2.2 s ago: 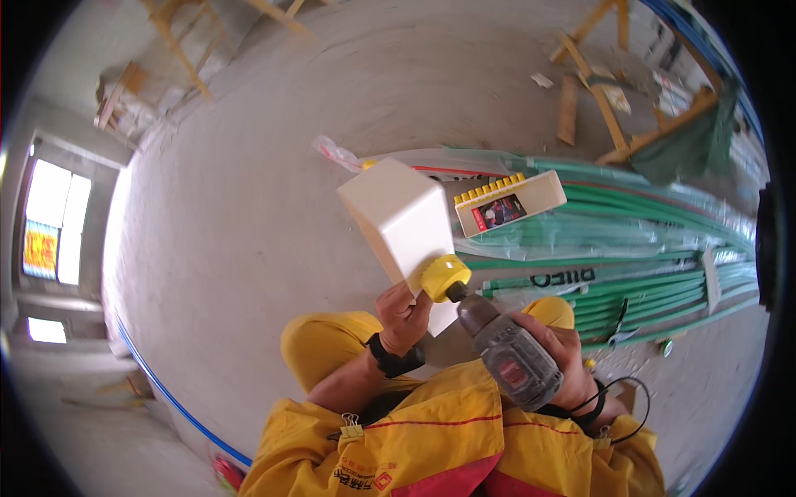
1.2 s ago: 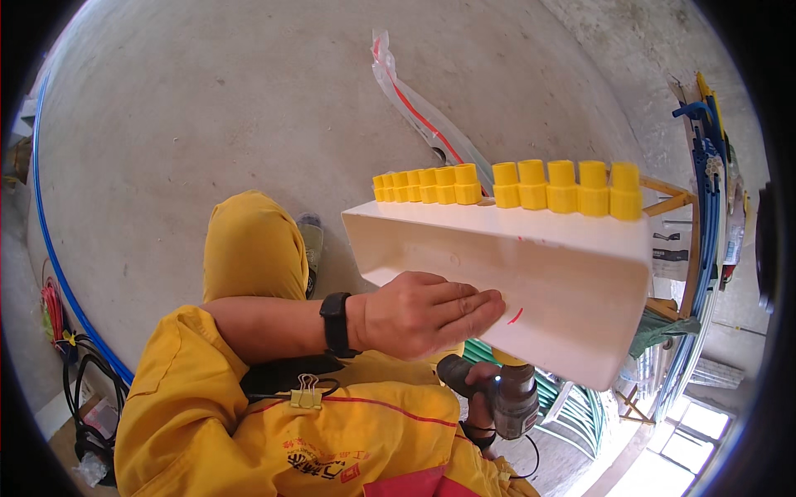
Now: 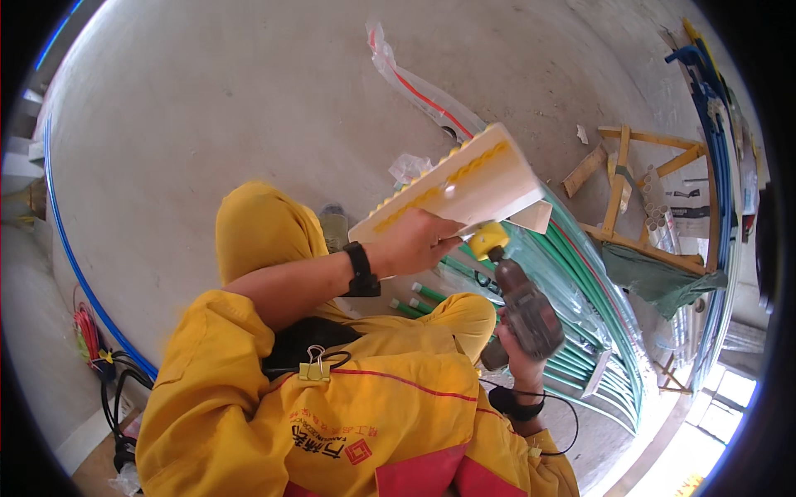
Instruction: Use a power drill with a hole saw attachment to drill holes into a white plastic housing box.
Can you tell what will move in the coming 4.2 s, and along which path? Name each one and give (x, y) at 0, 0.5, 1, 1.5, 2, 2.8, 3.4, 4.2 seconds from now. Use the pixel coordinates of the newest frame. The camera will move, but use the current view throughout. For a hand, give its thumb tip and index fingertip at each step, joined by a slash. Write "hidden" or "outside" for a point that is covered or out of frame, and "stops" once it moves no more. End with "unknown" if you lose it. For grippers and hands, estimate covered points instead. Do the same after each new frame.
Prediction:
white plastic housing box with yellow fittings: (450, 193) (405, 253) (374, 262) (375, 262) (372, 260) (387, 263) stops
gray power drill with yellow hole saw: (525, 311) (462, 281) (395, 286) (386, 289) (384, 290) (392, 294) (399, 292) (400, 289)
left hand: (456, 246)/(458, 234) (414, 261)/(404, 263) (369, 274)/(371, 272) (360, 280)/(354, 270) (365, 276)/(357, 269) (380, 284)/(370, 271) (380, 285)/(372, 266) (381, 289)/(373, 260)
right hand: (501, 330)/(511, 309) (454, 300)/(461, 281) (402, 307)/(410, 275) (399, 311)/(402, 276) (395, 316)/(404, 276) (398, 319)/(411, 281) (404, 318)/(412, 278) (414, 309)/(413, 276)

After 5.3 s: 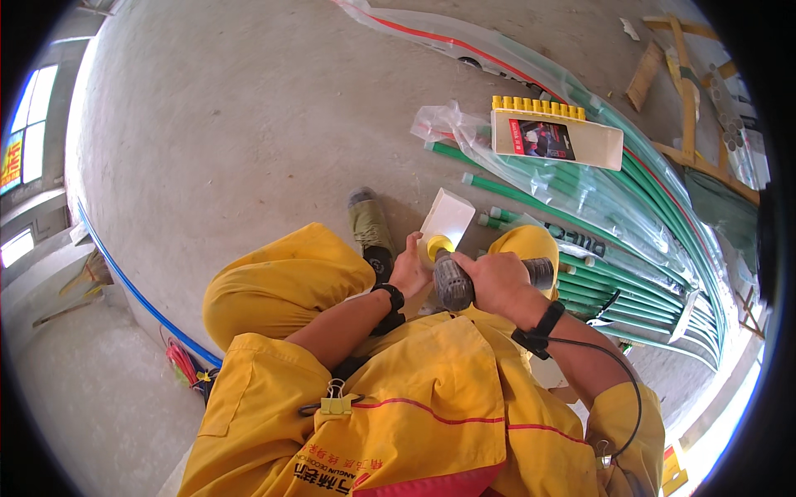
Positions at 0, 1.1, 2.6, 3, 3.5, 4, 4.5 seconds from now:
gray power drill with yellow hole saw: (453, 280) (449, 275) (576, 270) (591, 297) (591, 315) (522, 332) (534, 350)
left hand: (436, 268)/(419, 233) (435, 265)/(420, 236) (515, 295)/(525, 225) (545, 320)/(557, 255) (526, 307)/(531, 265) (514, 264)/(521, 253) (569, 348)/(592, 294)
right hand: (476, 288)/(462, 260) (473, 295)/(459, 259) (577, 309)/(562, 285) (580, 322)/(564, 293) (563, 339)/(569, 299) (523, 346)/(551, 311) (527, 340)/(552, 329)

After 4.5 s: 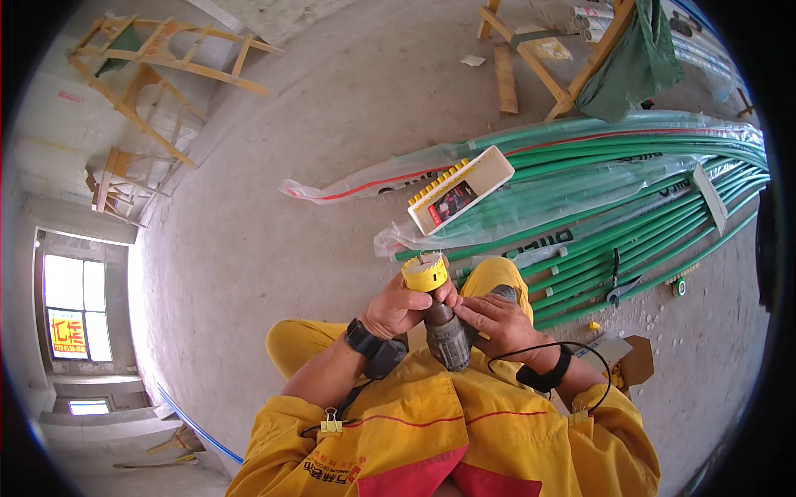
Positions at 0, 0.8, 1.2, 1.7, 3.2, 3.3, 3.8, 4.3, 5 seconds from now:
gray power drill with yellow hole saw: (445, 326) (386, 291) (404, 284) (411, 257) (433, 302) (432, 303) (433, 315) (434, 313) (427, 322)
left hand: (433, 300)/(447, 264) (348, 264)/(360, 245) (375, 257)/(374, 231) (443, 292)/(420, 240) (449, 330)/(452, 328) (449, 331)/(452, 329) (447, 341)/(445, 339) (443, 341)/(447, 329) (436, 346)/(432, 337)
right hand: (473, 332)/(457, 306) (561, 319)/(563, 313) (602, 309)/(604, 304) (514, 276)/(511, 260) (453, 334)/(456, 342) (453, 336)/(456, 343) (450, 346)/(455, 340) (455, 345)/(454, 329) (443, 349)/(445, 340)

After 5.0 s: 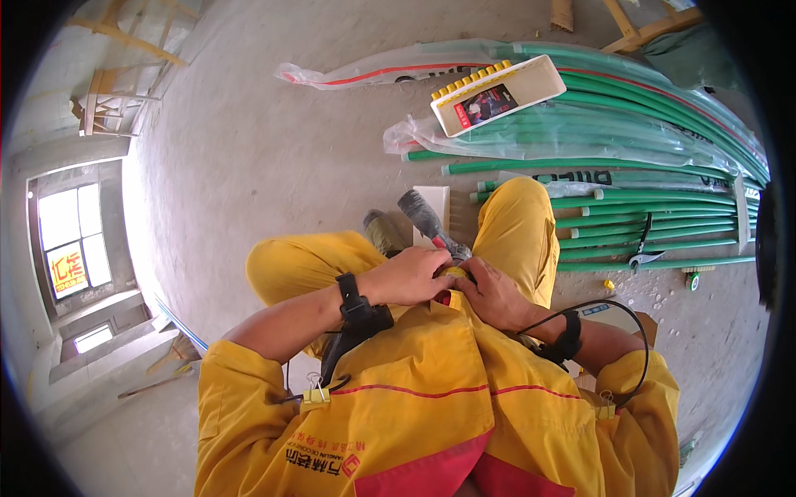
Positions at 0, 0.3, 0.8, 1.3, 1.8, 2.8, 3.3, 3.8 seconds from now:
white plastic housing box with yellow fittings: (433, 224) (433, 224) (433, 224) (433, 224) (434, 244) (444, 113) (397, 73) (375, 81)
gray power drill with yellow hole saw: (443, 246) (444, 244) (468, 207) (422, 183) (502, 172) (604, 237) (561, 201) (538, 195)
left hand: (452, 278)/(447, 265) (454, 283)/(448, 269) (430, 184)/(442, 194) (349, 179)/(370, 184) (420, 268)/(411, 260) (416, 232)/(410, 229) (387, 221)/(372, 209) (376, 209)/(361, 199)
right hand: (458, 282)/(461, 270) (460, 283)/(464, 272) (492, 220)/(477, 177) (429, 219)/(417, 178) (508, 208)/(499, 178) (584, 277)/(578, 250) (542, 254)/(533, 214) (519, 246)/(510, 196)

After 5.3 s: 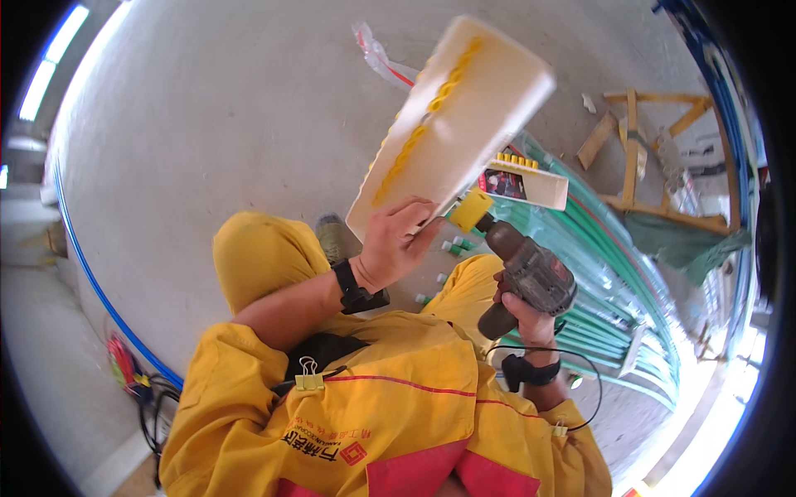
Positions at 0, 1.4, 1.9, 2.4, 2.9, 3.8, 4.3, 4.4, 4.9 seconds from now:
white plastic housing box with yellow fittings: (448, 134) (372, 245) (379, 243) (379, 245) (388, 245) (395, 248) (392, 246) stops
gray power drill with yellow hole saw: (527, 268) (386, 280) (390, 279) (393, 278) (395, 282) (397, 278) (397, 281) (399, 280) (394, 275)
left hand: (438, 225)/(438, 217) (360, 266)/(359, 257) (369, 268)/(358, 253) (372, 276)/(359, 255) (380, 279)/(368, 248) (381, 277)/(372, 253) (381, 276)/(369, 249) stops
right hand: (504, 298)/(512, 266) (403, 302)/(406, 280) (407, 302)/(408, 281) (410, 299)/(412, 282) (417, 290)/(414, 282) (419, 283)/(416, 280) (418, 286)/(416, 281) (418, 286)/(416, 280) (413, 291)/(409, 273)

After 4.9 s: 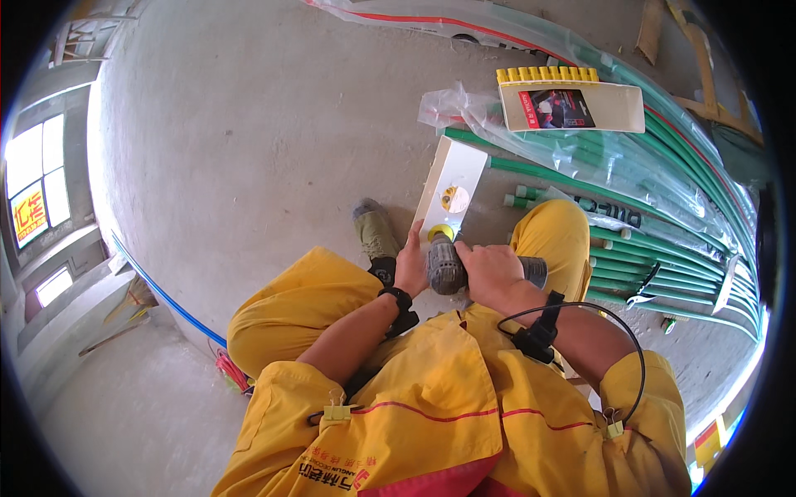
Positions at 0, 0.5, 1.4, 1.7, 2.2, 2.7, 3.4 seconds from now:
white plastic housing box with yellow fittings: (448, 205) (454, 210) (459, 207) (459, 204) (463, 202) stops
gray power drill with yellow hole saw: (446, 265) (456, 263) (452, 273) (448, 269) (463, 249) (447, 263) (449, 262)
left hand: (438, 257)/(418, 224) (436, 258)/(415, 217) (440, 248)/(421, 213) (442, 251)/(424, 212) (446, 250)/(426, 211) (444, 246)/(422, 210) (440, 241)/(425, 205)
right hand: (471, 279)/(464, 257) (479, 282)/(471, 254) (478, 273)/(470, 255) (475, 272)/(467, 255) (488, 265)/(476, 242) (475, 270)/(468, 254) (477, 275)/(466, 246)

